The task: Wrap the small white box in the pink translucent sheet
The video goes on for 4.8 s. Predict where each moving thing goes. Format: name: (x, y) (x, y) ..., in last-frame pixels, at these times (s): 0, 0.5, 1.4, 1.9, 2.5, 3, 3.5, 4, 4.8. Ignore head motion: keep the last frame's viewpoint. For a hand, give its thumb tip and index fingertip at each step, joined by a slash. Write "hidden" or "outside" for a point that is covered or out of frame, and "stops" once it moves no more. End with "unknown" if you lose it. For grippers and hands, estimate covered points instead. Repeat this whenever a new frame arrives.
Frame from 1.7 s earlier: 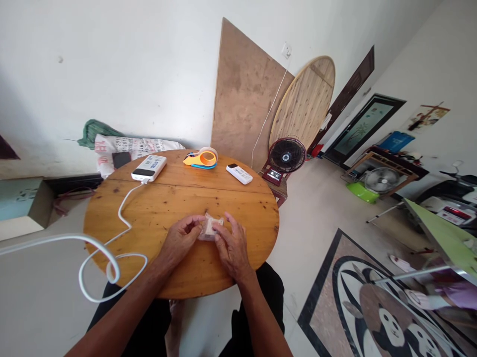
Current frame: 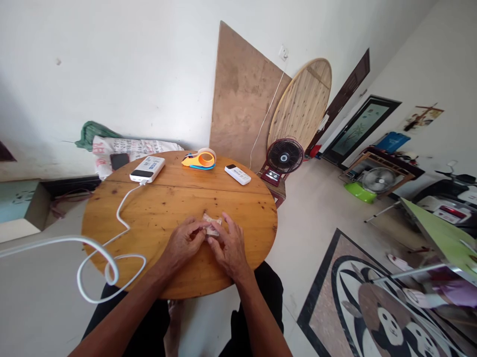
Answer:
right hand: (213, 238)/(213, 222) (216, 236)/(215, 223) (222, 235)/(220, 225) (232, 222)/(228, 218) (219, 212)/(215, 209) (219, 218)/(214, 222) (216, 233)/(211, 228) stops

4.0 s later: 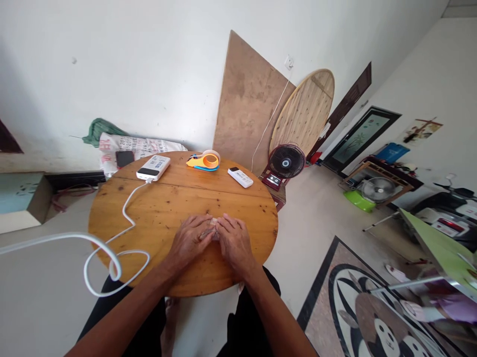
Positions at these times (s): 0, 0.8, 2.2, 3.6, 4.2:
left hand: (210, 231)/(216, 226) (211, 231)/(215, 228) (210, 232)/(216, 224) (202, 226)/(206, 221) (203, 226)/(207, 222)
right hand: (220, 234)/(212, 225) (219, 235)/(213, 229) (220, 236)/(217, 224) (236, 231)/(232, 224) (236, 231)/(231, 226)

